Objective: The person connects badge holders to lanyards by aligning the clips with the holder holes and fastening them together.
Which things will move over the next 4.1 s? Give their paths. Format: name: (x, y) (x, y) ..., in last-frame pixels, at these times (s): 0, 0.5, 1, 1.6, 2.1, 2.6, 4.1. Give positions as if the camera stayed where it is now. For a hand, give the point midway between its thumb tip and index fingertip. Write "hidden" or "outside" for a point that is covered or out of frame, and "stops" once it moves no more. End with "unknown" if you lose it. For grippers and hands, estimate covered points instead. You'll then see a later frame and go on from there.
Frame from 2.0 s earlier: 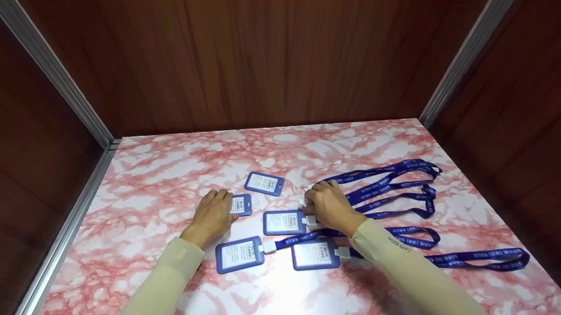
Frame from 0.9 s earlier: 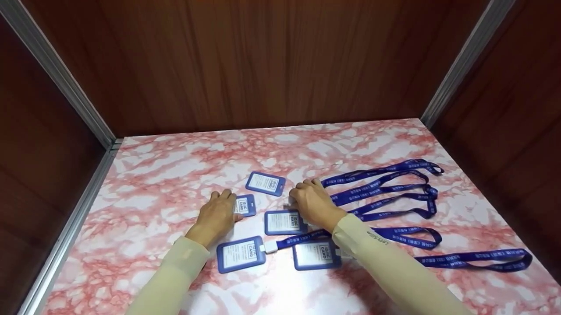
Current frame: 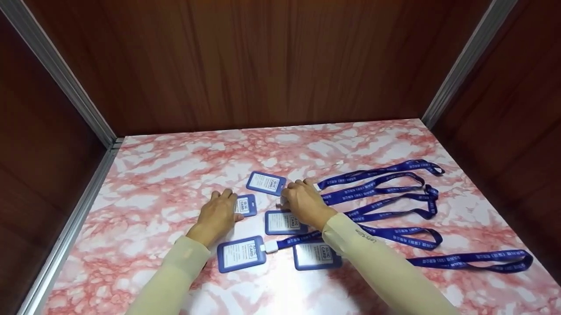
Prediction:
blue printed lanyard: (363, 190) (360, 190) (358, 191) (355, 191) (352, 192) (351, 191) (347, 192)
right hand: (286, 201) (285, 201) (280, 201) (277, 201) (272, 202) (270, 204) (267, 202)

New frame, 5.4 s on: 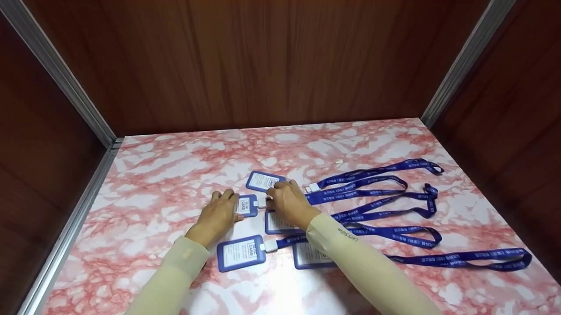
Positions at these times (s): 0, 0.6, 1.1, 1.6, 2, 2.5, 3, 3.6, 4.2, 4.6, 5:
left hand: (246, 202) (247, 202) (250, 201) (257, 207) (259, 211) (265, 217) (268, 221) (272, 223) stops
right hand: (272, 198) (278, 197) (283, 197) (287, 202) (289, 204) (295, 201) (301, 196) (313, 186) (319, 189) stops

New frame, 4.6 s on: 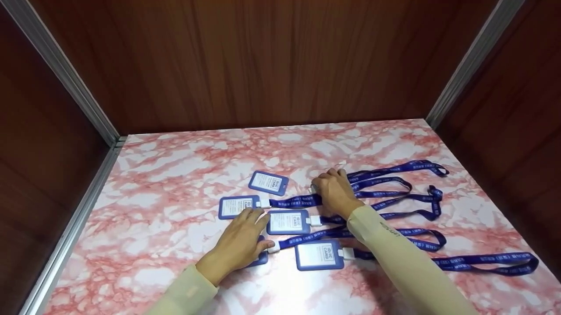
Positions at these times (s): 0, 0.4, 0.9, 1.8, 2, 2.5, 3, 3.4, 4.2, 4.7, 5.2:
left hand: (276, 225) (277, 225) (278, 222) (276, 204) (277, 200) (277, 190) (278, 184) stops
right hand: (324, 188) (324, 189) (325, 195) (324, 198) (325, 198) (323, 199) (321, 200) (326, 197) (322, 199) stops

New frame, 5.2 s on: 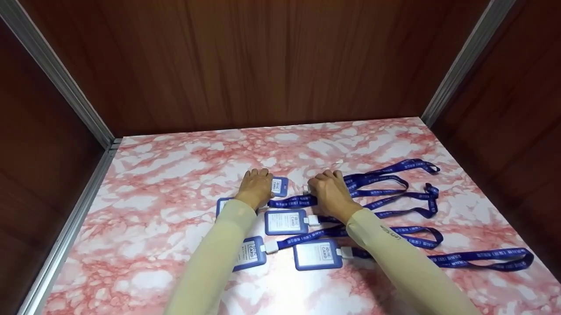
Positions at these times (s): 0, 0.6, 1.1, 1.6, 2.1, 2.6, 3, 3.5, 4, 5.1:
blue printed lanyard: (380, 171) (379, 172) (377, 172) (374, 174) stops
left hand: (277, 183) (281, 184) (283, 187) (284, 186) (284, 187) (284, 187) (284, 187) (284, 187) (285, 182) (262, 182)
right hand: (319, 197) (318, 195) (316, 188) (311, 197) (308, 190) (308, 190) (307, 191) (308, 196) (311, 195) (320, 181)

